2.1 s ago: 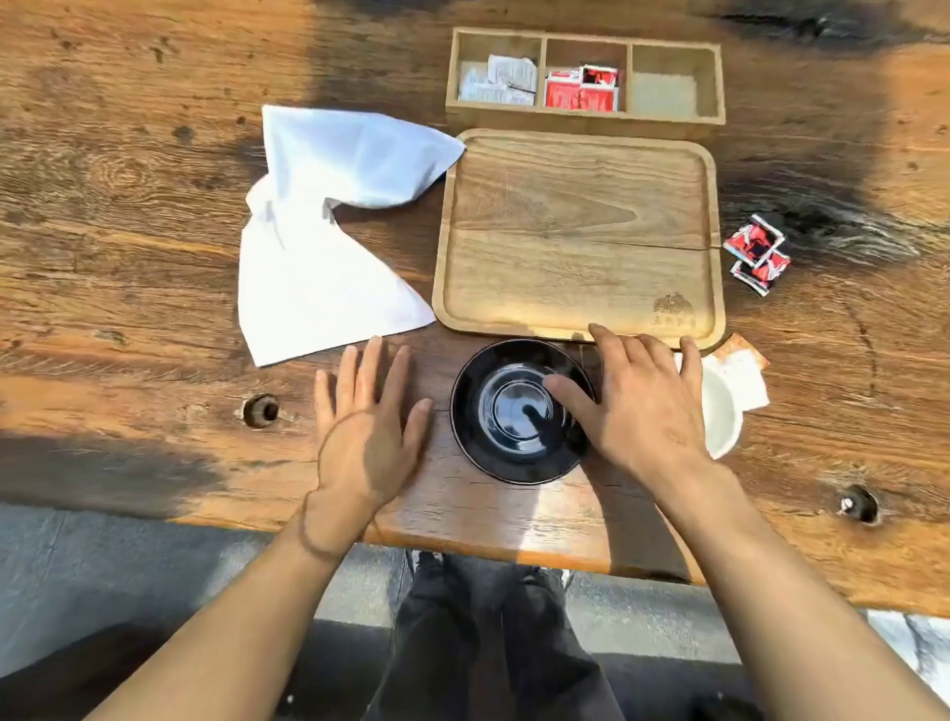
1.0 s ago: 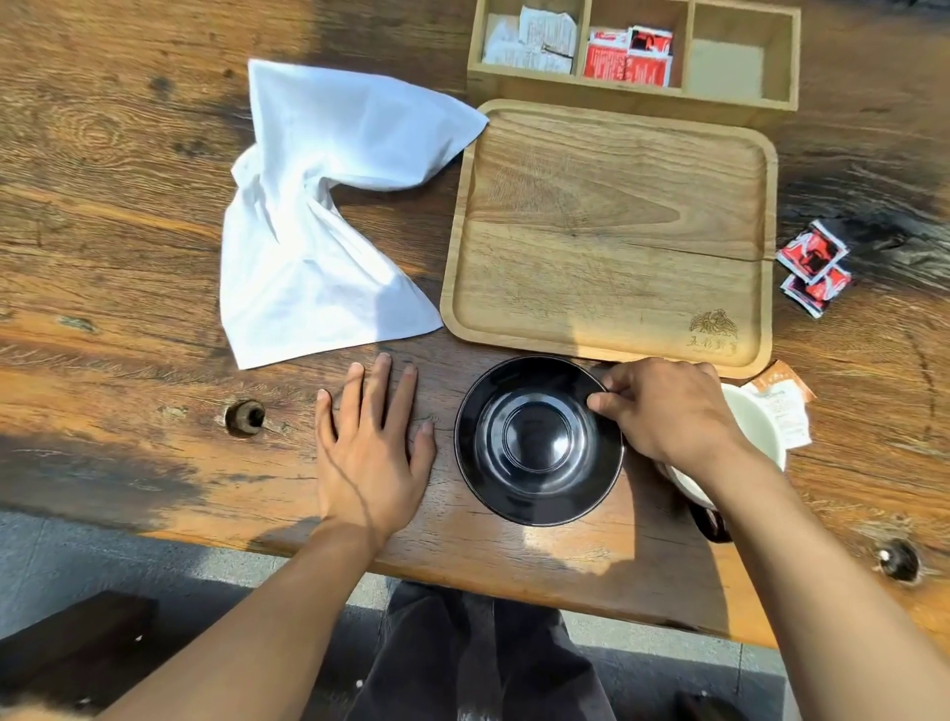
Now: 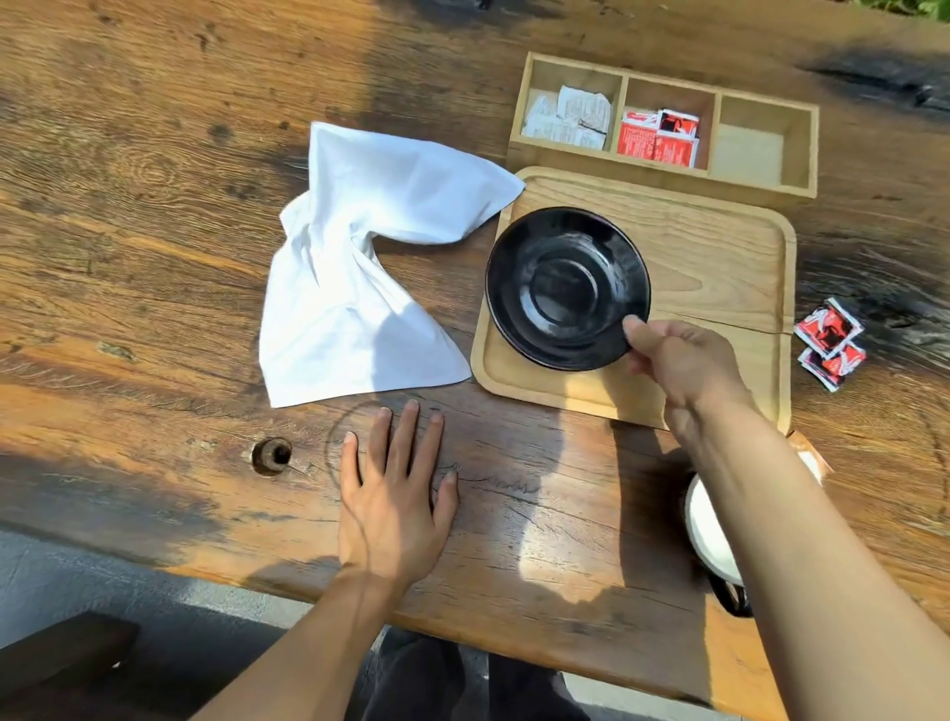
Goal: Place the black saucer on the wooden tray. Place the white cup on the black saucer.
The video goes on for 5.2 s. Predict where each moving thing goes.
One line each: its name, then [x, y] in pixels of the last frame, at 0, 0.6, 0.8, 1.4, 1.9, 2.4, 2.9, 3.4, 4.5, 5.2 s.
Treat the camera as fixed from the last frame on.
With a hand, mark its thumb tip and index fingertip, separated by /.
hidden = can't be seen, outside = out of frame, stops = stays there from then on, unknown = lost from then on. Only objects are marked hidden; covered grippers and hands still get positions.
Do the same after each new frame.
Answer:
black saucer: [567, 288] [571, 242] [574, 247] stops
white cup with black exterior: [727, 528] [727, 528] [727, 528] [727, 528] [727, 528] [727, 528] [727, 528] [743, 526] [720, 474] [686, 330]
right hand: [619, 316]/[626, 333] [602, 281]/[610, 290] [600, 286]/[610, 298] [602, 293]/[601, 301] [614, 322]/[605, 323] [654, 413]/[638, 401] [735, 588]/[795, 539] [758, 590]/[753, 589] [715, 545]/[701, 550] [686, 402]/[671, 417]

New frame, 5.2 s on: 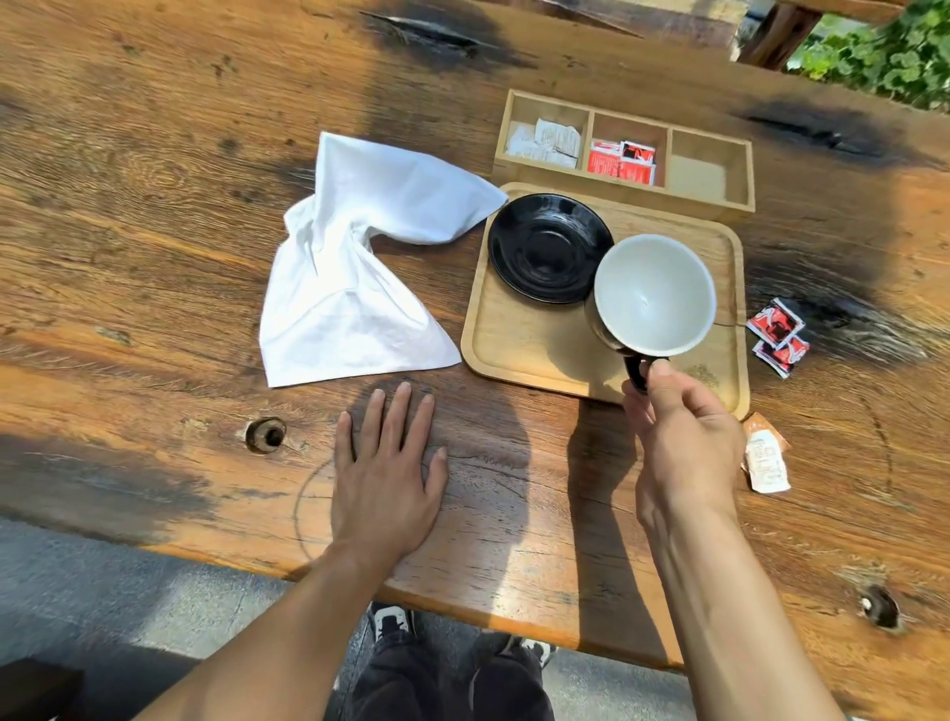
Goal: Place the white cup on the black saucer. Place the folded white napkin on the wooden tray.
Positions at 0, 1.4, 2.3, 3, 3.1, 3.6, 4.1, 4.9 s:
white cup with black exterior: [653, 296] [568, 217] [568, 225] stops
left hand: [436, 448]/[420, 395] [436, 454]/[422, 406] [437, 455]/[421, 407] [437, 449]/[421, 403] [437, 450]/[422, 404] [437, 450]/[418, 405] [447, 438]/[424, 388] [436, 404]/[438, 360]
right hand: [656, 360]/[644, 370] [580, 251]/[569, 267] [574, 264]/[569, 274] [585, 293]/[592, 286] [582, 300]/[589, 288] [561, 321]/[580, 292] [564, 309]/[576, 249] [505, 183]/[515, 156]

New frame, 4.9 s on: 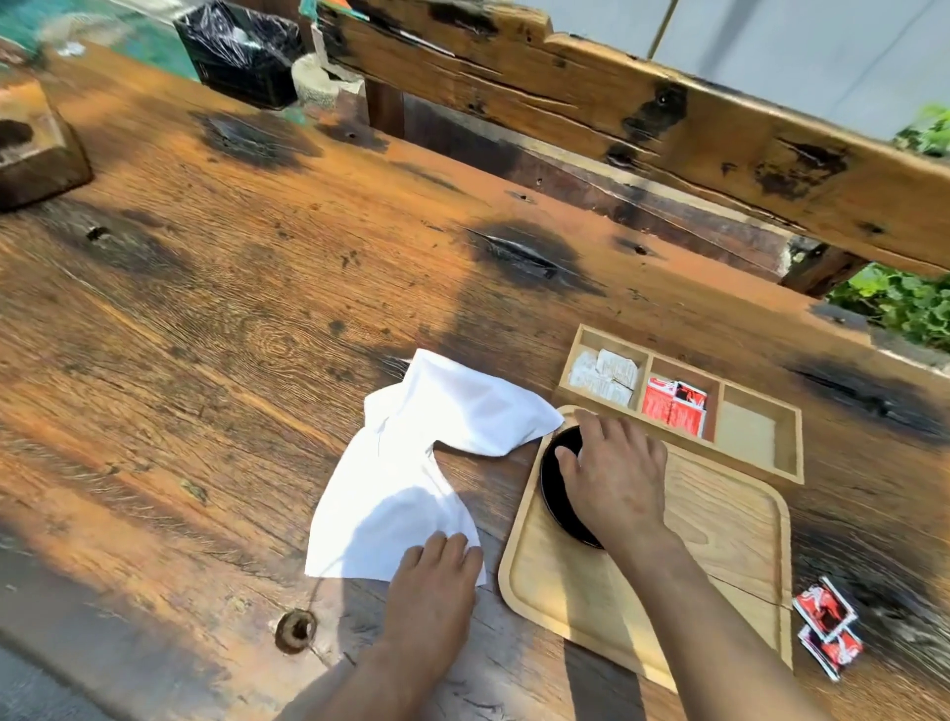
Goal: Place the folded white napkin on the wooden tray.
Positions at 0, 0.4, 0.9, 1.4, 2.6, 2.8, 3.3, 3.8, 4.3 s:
white cloth napkin: [411, 468] [404, 461] [396, 462] [408, 428] outside outside outside [890, 711] outside
left hand: [462, 627]/[473, 579] [434, 576]/[433, 572] [415, 588]/[423, 565] [366, 502]/[374, 506] outside outside outside [510, 481]/[530, 524] outside
right hand: [567, 443]/[579, 414] [537, 406]/[553, 395] [523, 414]/[540, 404] [543, 365]/[546, 336] outside outside outside outside outside

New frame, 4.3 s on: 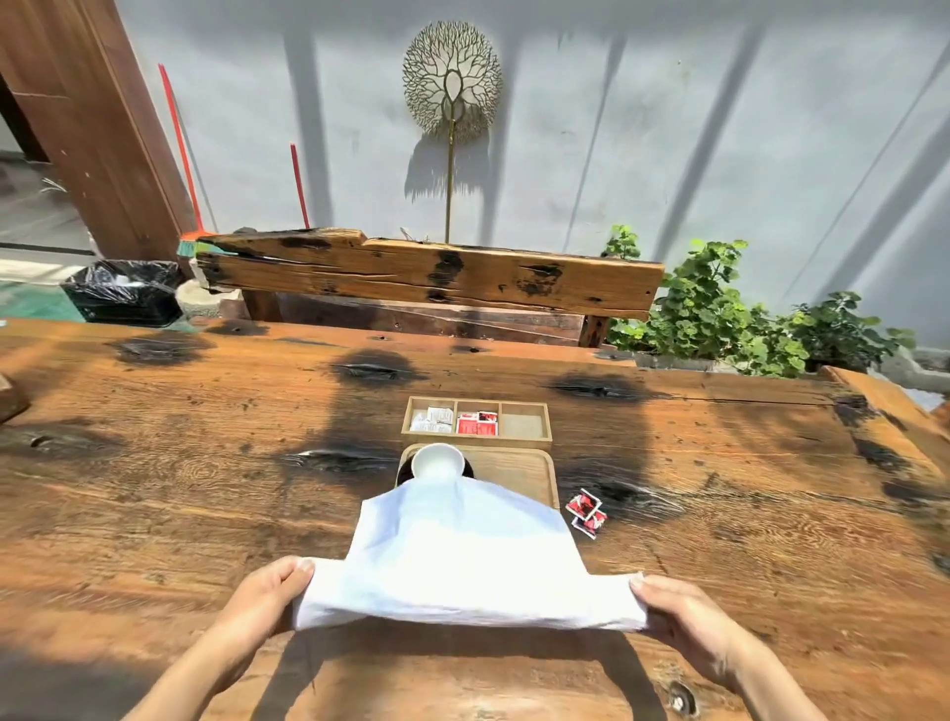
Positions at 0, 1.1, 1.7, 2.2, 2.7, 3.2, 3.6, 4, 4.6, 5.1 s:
white cloth napkin: [468, 565] [438, 687] [430, 675] [430, 672] [429, 674] [424, 670] [401, 593] [401, 499] [447, 463] [465, 481]
left hand: [314, 572]/[330, 585] [289, 647]/[283, 676] [305, 630]/[296, 648] [307, 623]/[312, 629] [306, 642]/[311, 639] [295, 612]/[302, 624] [295, 491]/[299, 495] [334, 380]/[341, 390] [466, 345]/[466, 347] [452, 379]/[456, 376]
right hand: [623, 594]/[611, 597] [559, 613]/[565, 630] [546, 612]/[553, 621] [545, 604]/[556, 597] [543, 607]/[548, 597] [548, 605]/[553, 609] [542, 592]/[537, 588] [497, 574]/[503, 571] [496, 565]/[505, 574] [500, 579]/[502, 590]

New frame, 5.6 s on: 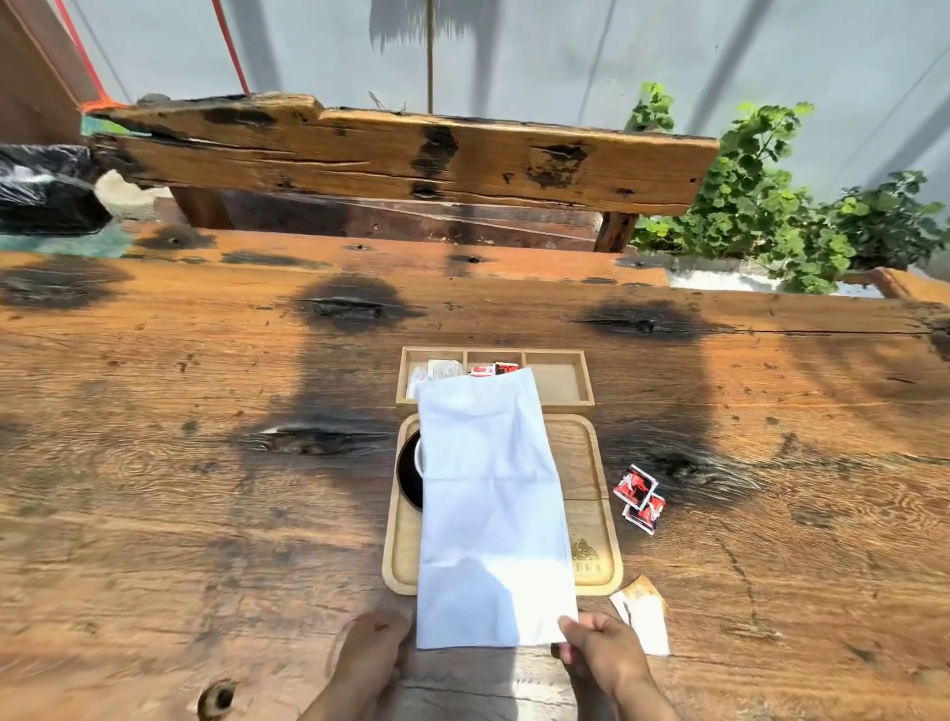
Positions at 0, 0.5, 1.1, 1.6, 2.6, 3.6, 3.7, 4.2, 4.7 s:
white cloth napkin: [491, 513] [488, 533] [508, 525] [547, 576] [540, 667] [530, 616] [531, 614] [532, 616] [516, 540]
left hand: [417, 615]/[413, 641] [423, 637]/[423, 643] [454, 678]/[442, 611] [453, 622]/[433, 648] [455, 616]/[436, 656] [461, 543]/[463, 544] [462, 538]/[465, 542] [469, 551]/[462, 562] [435, 486]/[438, 506]
right hand: [559, 630]/[573, 647] [567, 654]/[580, 661] [618, 660]/[602, 589] [667, 629]/[638, 613] [618, 628]/[640, 662] [602, 558]/[612, 573] [604, 557]/[614, 570] [588, 570]/[611, 578] [597, 506]/[616, 540]

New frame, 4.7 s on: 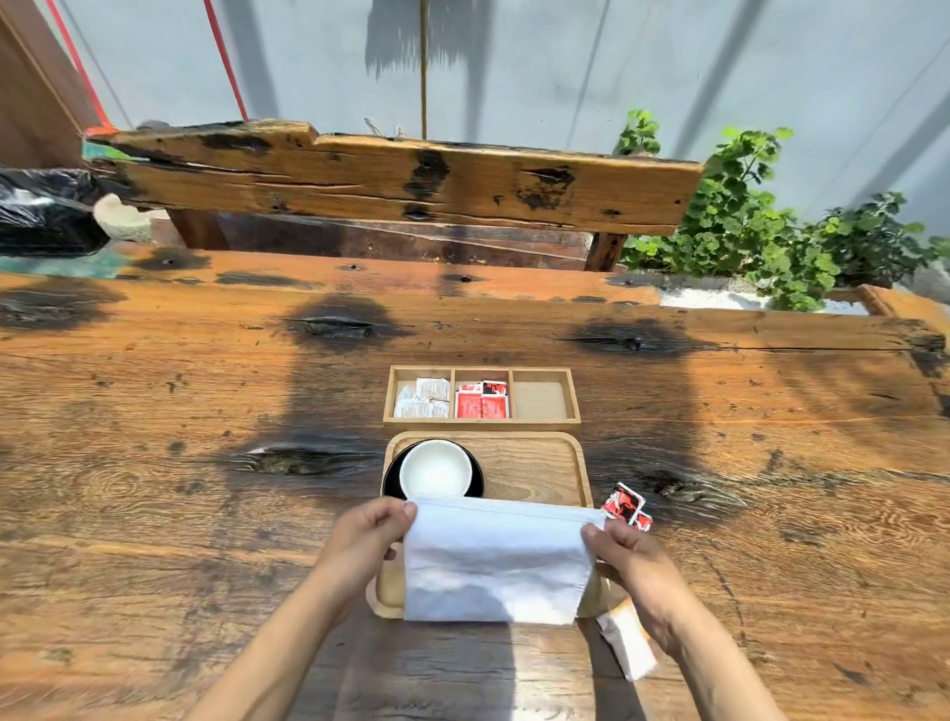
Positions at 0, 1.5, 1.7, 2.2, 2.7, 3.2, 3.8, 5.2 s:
white cloth napkin: [497, 560] [466, 699] [466, 708] [464, 705] [456, 714] [450, 660] [496, 619] [508, 672]
left hand: [416, 505]/[419, 526] [380, 670]/[383, 697] [378, 672]/[382, 698] [379, 664]/[372, 669] [392, 664]/[393, 677] [438, 563]/[436, 567] [477, 503]/[489, 501] [486, 694]/[485, 691]
right hand: [578, 525]/[597, 559] [532, 668]/[549, 694] [532, 665]/[552, 696] [533, 659]/[556, 671] [544, 674]/[532, 641] outside/[530, 719] [506, 696]/[517, 696] [531, 717]/[520, 701]

